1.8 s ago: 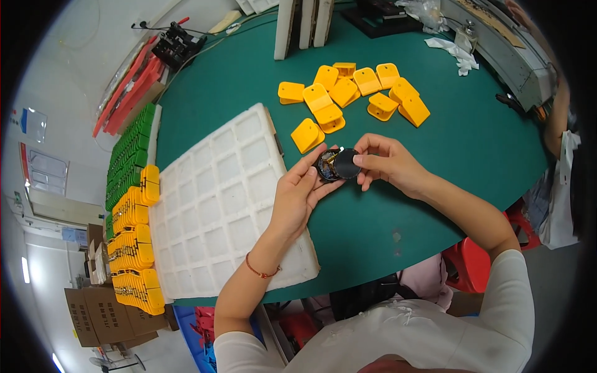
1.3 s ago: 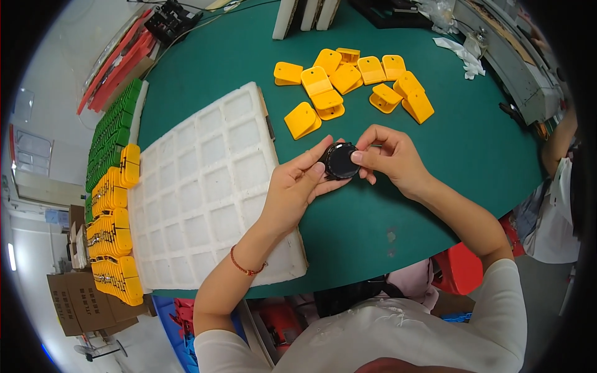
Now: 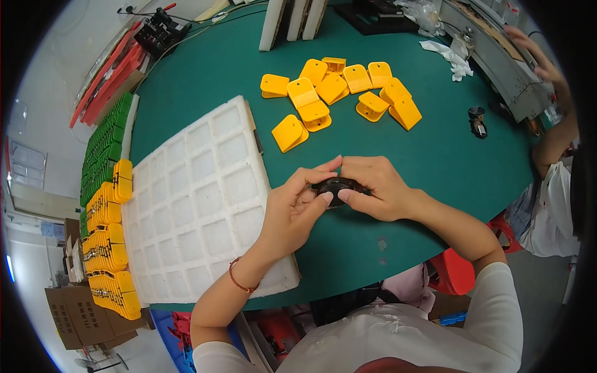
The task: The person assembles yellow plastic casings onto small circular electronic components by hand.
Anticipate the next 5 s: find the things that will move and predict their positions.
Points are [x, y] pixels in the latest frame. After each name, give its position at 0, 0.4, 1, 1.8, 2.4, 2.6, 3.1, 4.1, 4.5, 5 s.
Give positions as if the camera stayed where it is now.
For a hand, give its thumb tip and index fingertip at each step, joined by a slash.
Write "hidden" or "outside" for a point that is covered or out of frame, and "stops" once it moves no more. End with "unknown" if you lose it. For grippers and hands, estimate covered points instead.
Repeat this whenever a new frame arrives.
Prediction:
round black electronic component with cover: [335, 190] [337, 193] [326, 180] [330, 190] [325, 181] [326, 180] [323, 179] [319, 179] [311, 170] [308, 164]
yellow plastic casing: [372, 106] [372, 106] [372, 106] [372, 106] [372, 106] [369, 106] [353, 120] [353, 127] [353, 125] [337, 157]
left hand: [326, 196]/[330, 178] [328, 197]/[332, 183] [326, 190]/[319, 170] [323, 195]/[322, 180] [317, 183]/[315, 171] [317, 183]/[313, 169] [318, 181]/[313, 166] [310, 182]/[306, 169] [301, 174]/[295, 161] [305, 173]/[295, 160]
right hand: [342, 195]/[347, 184] [341, 196]/[349, 192] [336, 190]/[339, 170] [336, 187]/[348, 184] [349, 157]/[350, 141] [368, 134]/[367, 111] [363, 134]/[365, 110] [368, 138]/[361, 116] [363, 138]/[361, 112] [351, 158]/[353, 148]

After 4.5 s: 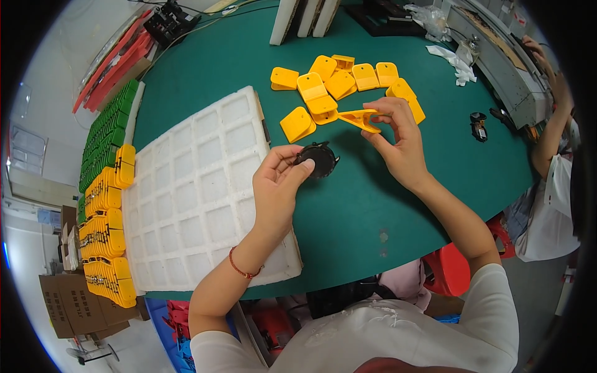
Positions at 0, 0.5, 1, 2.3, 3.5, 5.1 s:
round black electronic component with cover: [318, 160] [316, 155] [315, 153] [332, 167] [325, 160] hidden
yellow plastic casing: [361, 119] [345, 149] [341, 151] [320, 185] [319, 185] [125, 164]
yellow plastic casing: [416, 112] [416, 112] [416, 112] [362, 131] [347, 157] [129, 153]
left hand: [309, 163]/[303, 151] [313, 163]/[303, 150] [317, 166]/[308, 153] [332, 174]/[320, 150] [332, 173]/[322, 156] [135, 162]/[117, 171]
right hand: [369, 132]/[369, 107] [358, 151]/[360, 141] [356, 155]/[357, 144] [373, 122]/[369, 120] [350, 154]/[360, 147] [364, 138]/[353, 126]

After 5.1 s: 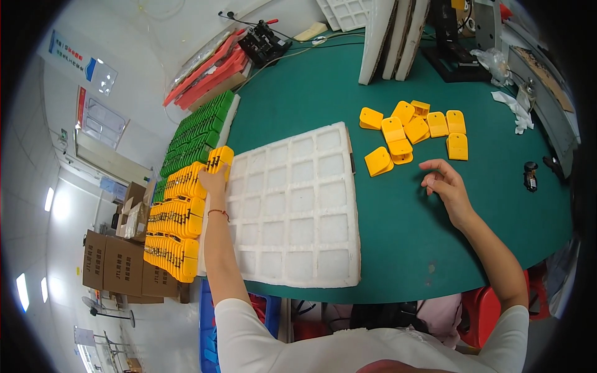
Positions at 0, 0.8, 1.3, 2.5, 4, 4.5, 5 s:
round black electronic component with cover: [531, 176] [531, 176] [531, 176] [528, 173] [406, 193] stops
left hand: [225, 164]/[205, 168] [207, 164]/[202, 174] [208, 163]/[207, 171] [383, 213]/[419, 213] [382, 182]/[400, 179] [388, 191]/[401, 178] [391, 194]/[401, 180]
right hand: [430, 181]/[423, 169] [430, 181]/[423, 169] [431, 181]/[424, 170] [514, 181]/[538, 166] [420, 191]/[422, 189] [420, 190]/[423, 189] [418, 195]/[424, 192]

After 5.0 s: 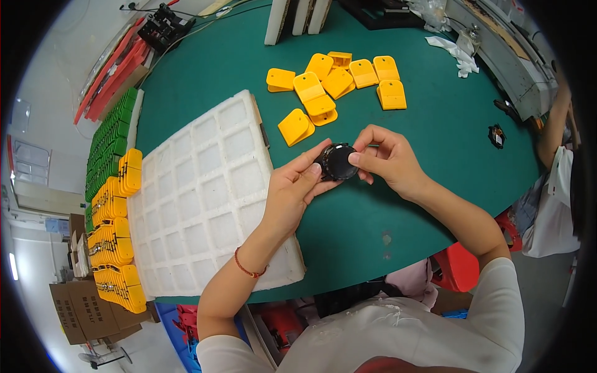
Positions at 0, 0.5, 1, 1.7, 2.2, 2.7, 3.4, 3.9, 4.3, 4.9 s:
round black electronic component with cover: [338, 162] [337, 163] [338, 163] [346, 182] [349, 189] [331, 166] [339, 172] [340, 179] [339, 179] [334, 174]
left hand: [317, 163]/[327, 143] [319, 165]/[330, 144] [327, 171]/[329, 144] [338, 187]/[342, 172] [342, 196]/[348, 179] [328, 179]/[317, 155] [334, 175]/[330, 162] [333, 180]/[331, 168] [332, 177]/[331, 168] [326, 172]/[325, 161]
right hand: [352, 158]/[359, 153] [351, 159]/[357, 156] [350, 165]/[362, 159] [351, 186]/[364, 176] [355, 195]/[367, 188] [350, 184]/[356, 149] [348, 168]/[346, 163] [348, 173]/[349, 172] [349, 173]/[347, 170] [379, 114]/[384, 78]

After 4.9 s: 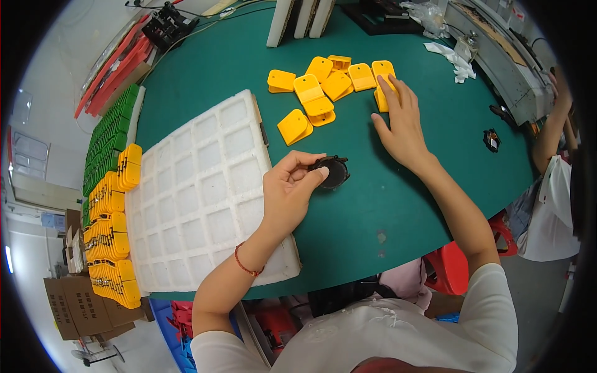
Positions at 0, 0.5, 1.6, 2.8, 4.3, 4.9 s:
round black electronic component with cover: [331, 173] [330, 169] [317, 152] [329, 164] [130, 156] hidden
yellow plastic casing: [383, 99] [380, 114] [347, 144] [324, 185] [138, 168] hidden
yellow plastic casing: [383, 71] [383, 71] [383, 71] [351, 131] [136, 149] hidden
left hand: [324, 171]/[323, 160] [323, 167]/[320, 153] [314, 161]/[307, 148] [337, 175]/[325, 152] [137, 154]/[128, 154] [141, 145]/[123, 138]
right hand: [377, 117]/[382, 81] [378, 122]/[373, 100] [360, 140]/[366, 137] [360, 121]/[357, 114] [367, 117]/[352, 107] [356, 129]/[347, 111]

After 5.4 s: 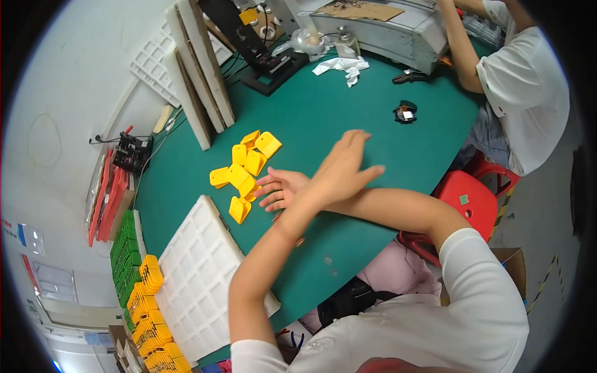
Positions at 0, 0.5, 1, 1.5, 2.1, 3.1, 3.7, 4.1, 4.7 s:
round black electronic component with cover: [405, 112] [395, 116] [260, 214] [255, 234] [256, 225] [259, 227] [259, 228] [263, 231] [268, 236]
left hand: [373, 168]/[362, 133] [398, 127]/[377, 95] [275, 224]/[245, 188] [269, 239]/[252, 221] [257, 235]/[251, 215] [255, 231]/[257, 214] [266, 237]/[256, 214] [268, 237]/[264, 221] [273, 240]/[268, 227]
right hand: [269, 170]/[257, 185] [269, 163]/[259, 178] [268, 181]/[265, 195] [270, 221]/[273, 221] [272, 213]/[274, 209] [271, 218]/[273, 213] [272, 223]/[277, 214] [277, 230]/[279, 220] [275, 233]/[285, 228]

